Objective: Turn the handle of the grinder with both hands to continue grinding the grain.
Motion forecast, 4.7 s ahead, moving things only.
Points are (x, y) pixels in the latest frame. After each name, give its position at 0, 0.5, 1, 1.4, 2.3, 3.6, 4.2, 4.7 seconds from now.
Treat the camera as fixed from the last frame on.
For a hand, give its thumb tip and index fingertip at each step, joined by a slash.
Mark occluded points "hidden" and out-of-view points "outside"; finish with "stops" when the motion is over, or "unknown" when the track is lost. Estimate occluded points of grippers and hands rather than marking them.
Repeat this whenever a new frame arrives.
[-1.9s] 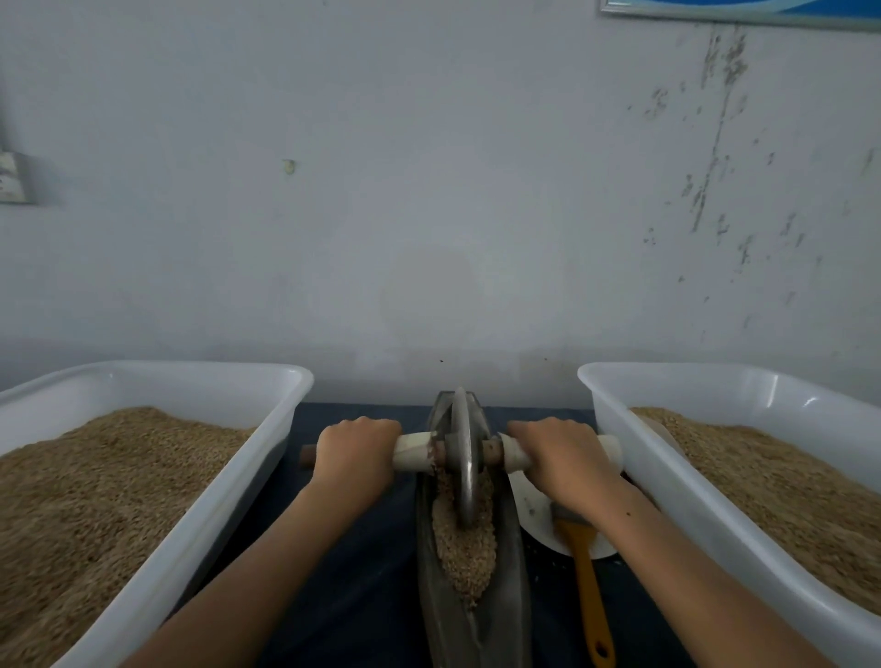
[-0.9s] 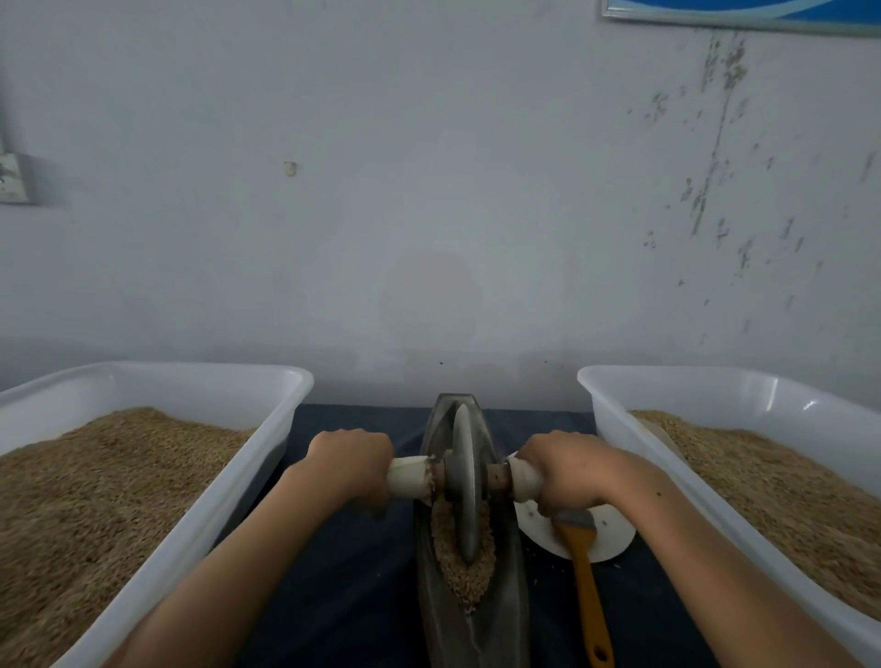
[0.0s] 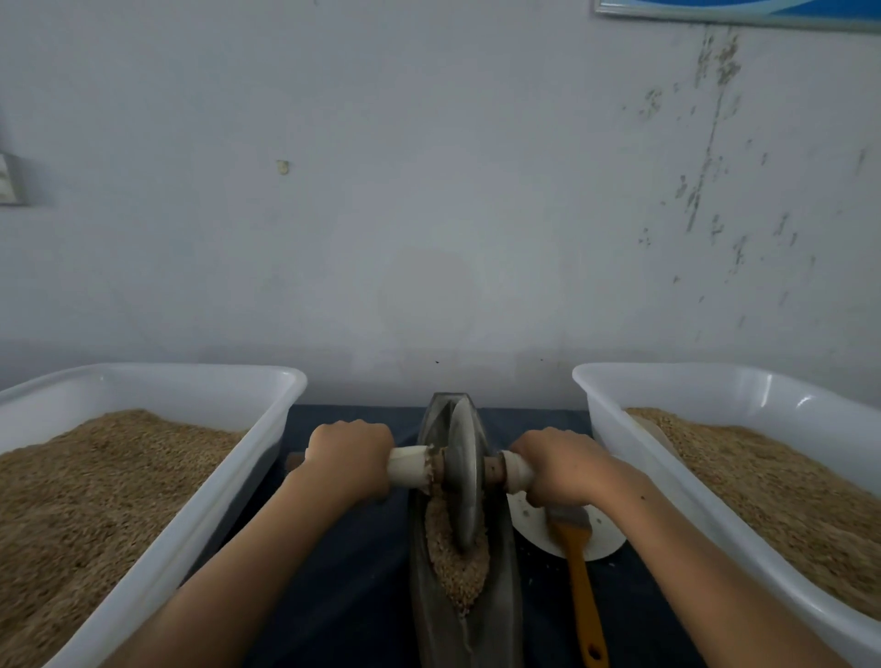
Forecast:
metal grinding wheel with white handles: (464, 468) (460, 480) (452, 454) (459, 474) (458, 450) (454, 466) (462, 480) (457, 466)
left hand: (378, 476)/(378, 445) (373, 504)/(375, 463) (380, 453)/(380, 439) (377, 491)/(376, 458) (383, 448)/(381, 433) (367, 480)/(366, 449) (363, 504)/(366, 461) (372, 483)/(372, 450)
right hand: (528, 493)/(517, 480) (536, 507)/(522, 490) (514, 452)/(500, 442) (530, 494)/(515, 479) (518, 449)/(505, 445) (524, 471)/(510, 460) (536, 513)/(519, 490) (526, 482)/(511, 467)

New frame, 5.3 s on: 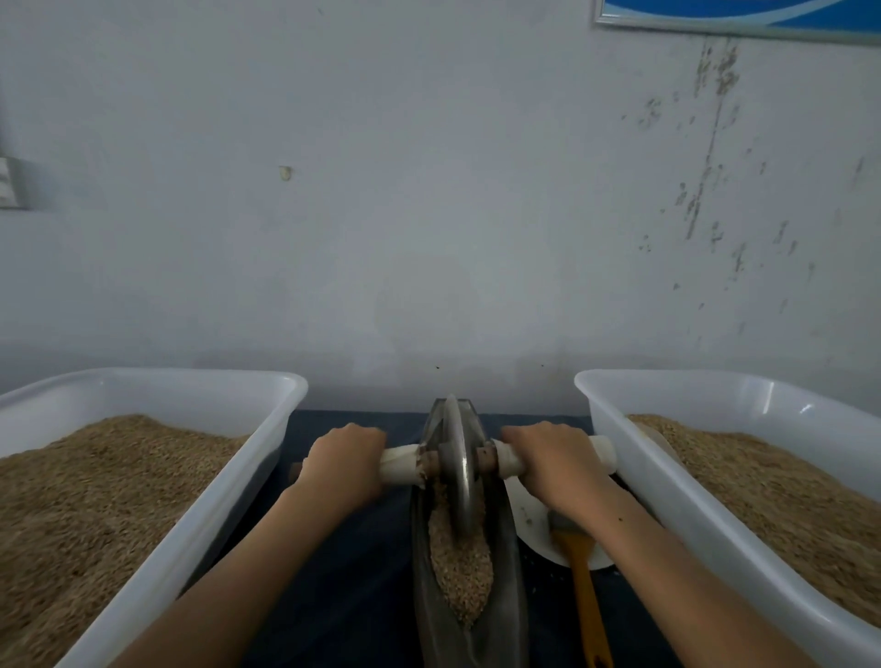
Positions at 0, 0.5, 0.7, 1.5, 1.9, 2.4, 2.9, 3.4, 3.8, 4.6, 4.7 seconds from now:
metal grinding wheel with white handles: (458, 461) (459, 469) (458, 465) (462, 466) (462, 474) (460, 493) (454, 460) (462, 465) (466, 486) stops
left hand: (378, 477)/(378, 449) (381, 490)/(382, 458) (385, 473)/(389, 451) (388, 465)/(388, 441) (383, 479)/(384, 450) (371, 521)/(373, 478) (386, 457)/(387, 441) (383, 459)/(385, 439) (382, 490)/(382, 456) (376, 518)/(378, 476) (379, 505)/(378, 467)
right hand: (516, 456)/(505, 453) (521, 469)/(506, 461) (516, 462)/(500, 455) (525, 477)/(512, 468) (529, 495)/(515, 480) (539, 521)/(522, 498) (516, 459)/(505, 452) (523, 473)/(508, 467) (541, 521)/(525, 506) (543, 522)/(527, 507) (539, 515)/(525, 500)

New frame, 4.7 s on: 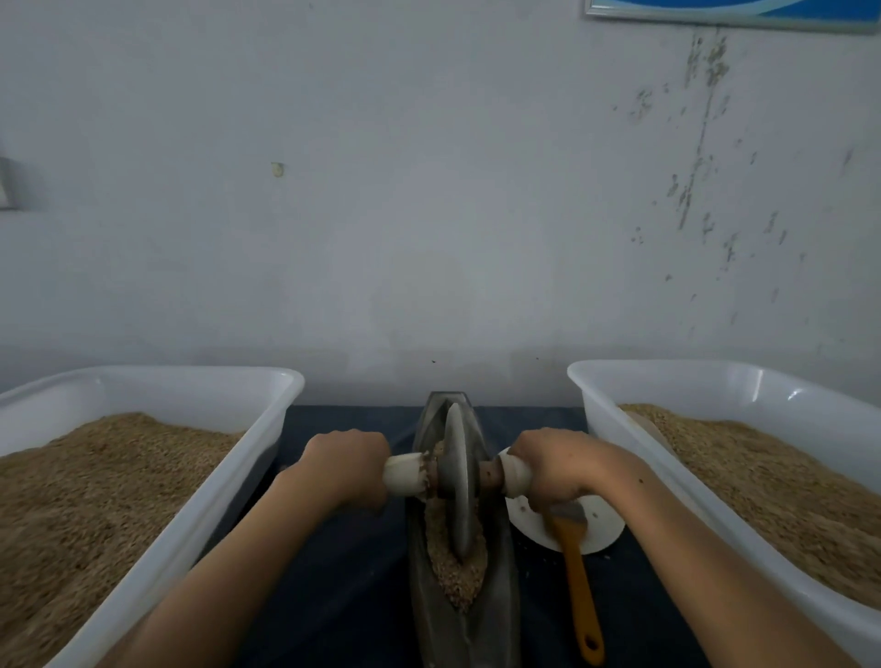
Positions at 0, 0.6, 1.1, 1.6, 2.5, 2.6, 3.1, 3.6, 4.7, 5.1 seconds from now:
metal grinding wheel with white handles: (458, 475) (459, 481) (461, 458) (457, 452) (461, 452) (463, 465) (460, 450) (457, 475) (459, 451) (460, 479)
left hand: (376, 496)/(375, 459) (375, 514)/(371, 489) (385, 455)/(385, 437) (385, 450)/(385, 433) (388, 442)/(387, 427) (384, 464)/(382, 440) (389, 447)/(390, 429) (375, 501)/(373, 465) (388, 444)/(385, 429) (376, 504)/(372, 467)
right hand: (533, 502)/(519, 489) (542, 513)/(520, 493) (527, 482)/(512, 472) (520, 454)/(507, 452) (522, 470)/(509, 463) (535, 501)/(520, 487) (517, 454)/(504, 451) (531, 499)/(516, 477) (518, 451)/(506, 450) (539, 509)/(523, 489)

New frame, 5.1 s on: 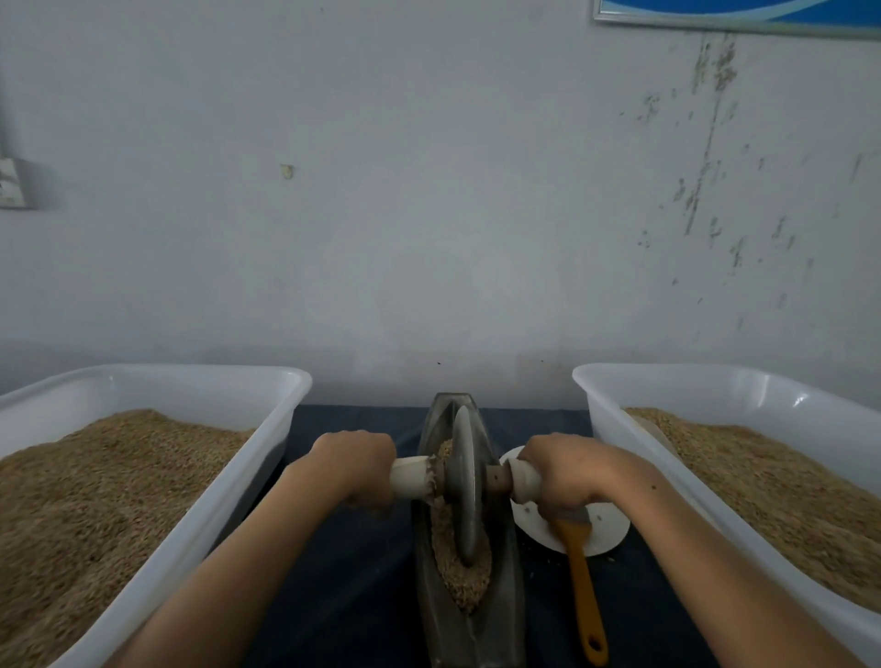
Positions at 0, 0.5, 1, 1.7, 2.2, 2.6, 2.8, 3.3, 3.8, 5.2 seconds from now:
metal grinding wheel with white handles: (465, 479) (457, 462) (461, 451) (459, 453) (456, 480) (455, 453) (462, 475) (457, 449) (463, 470) (459, 475)
left hand: (382, 503)/(379, 466) (383, 476)/(383, 450) (391, 448)/(389, 432) (384, 457)/(383, 440) (368, 517)/(367, 498) (378, 461)/(379, 442) (374, 492)/(372, 457) (380, 450)/(379, 434) (377, 483)/(372, 450) (365, 501)/(365, 466)
right hand: (543, 510)/(528, 490) (529, 476)/(516, 461) (523, 453)/(512, 453) (525, 451)/(515, 450) (542, 505)/(527, 479) (524, 452)/(513, 447) (552, 506)/(535, 486) (521, 441)/(514, 443) (545, 498)/(528, 481) (551, 507)/(536, 484)

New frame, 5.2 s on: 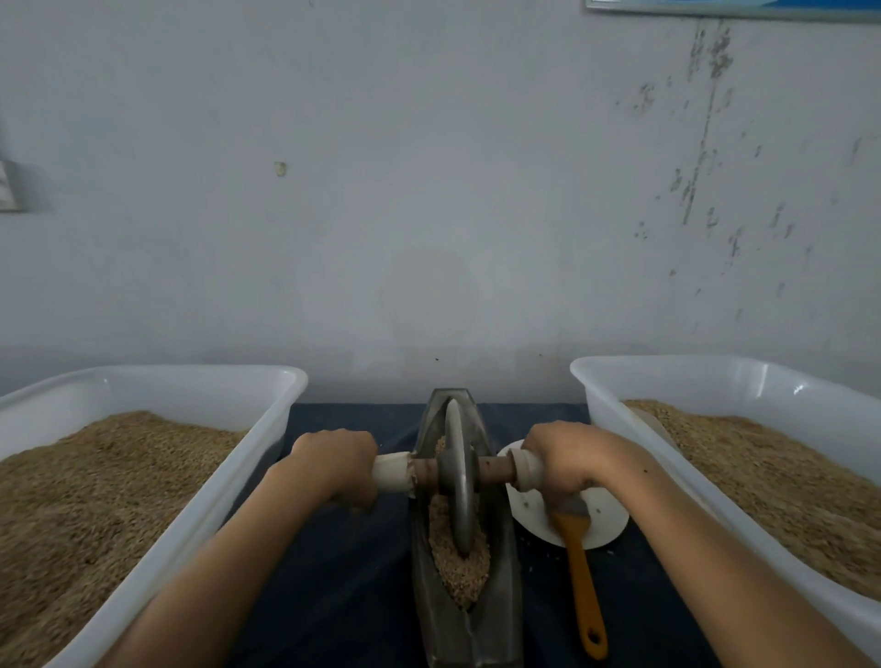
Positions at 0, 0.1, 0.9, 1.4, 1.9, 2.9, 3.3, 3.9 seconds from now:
metal grinding wheel with white handles: (457, 471) (457, 460) (456, 447) (455, 468) (462, 465) (460, 467) (459, 459) (460, 448)
left hand: (362, 498)/(362, 463) (369, 474)/(365, 449) (376, 449)/(376, 433) (367, 500)/(368, 465) (376, 472)/(375, 442) (380, 487)/(380, 451) (383, 474)/(383, 443) (391, 444)/(391, 428)
right hand: (550, 501)/(534, 478) (535, 474)/(523, 458) (530, 452)/(518, 444) (542, 488)/(528, 467) (542, 489)/(526, 474) (533, 492)/(521, 470) (529, 474)/(517, 458) (521, 455)/(509, 447)

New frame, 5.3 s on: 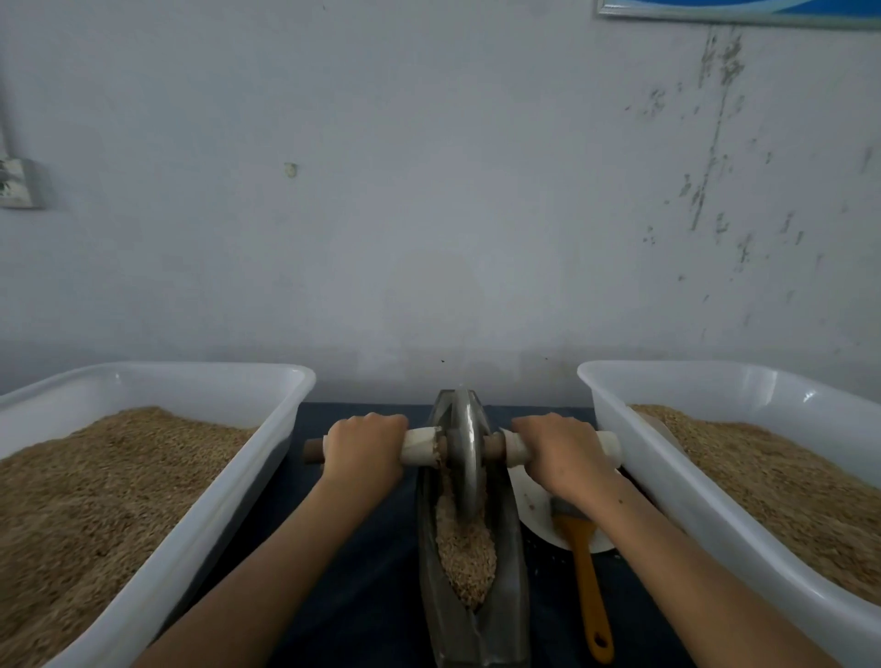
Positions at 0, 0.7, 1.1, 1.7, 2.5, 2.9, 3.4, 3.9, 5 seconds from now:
metal grinding wheel with white handles: (467, 448) (468, 447) (464, 473) (462, 470) (464, 477) (465, 446) (469, 469) (465, 468) (467, 449)
left hand: (395, 444)/(396, 429) (399, 445)/(397, 423) (385, 499)/(385, 461) (380, 496)/(383, 460) (377, 511)/(374, 479) (386, 443)/(387, 426) (381, 491)/(376, 458) (383, 497)/(379, 459) (394, 448)/(392, 430)
right hand: (527, 447)/(513, 446) (529, 443)/(516, 444) (546, 502)/(530, 477) (542, 489)/(529, 471) (551, 502)/(537, 480) (527, 443)/(516, 441) (547, 496)/(534, 480) (545, 491)/(530, 471) (532, 453)/(519, 449)

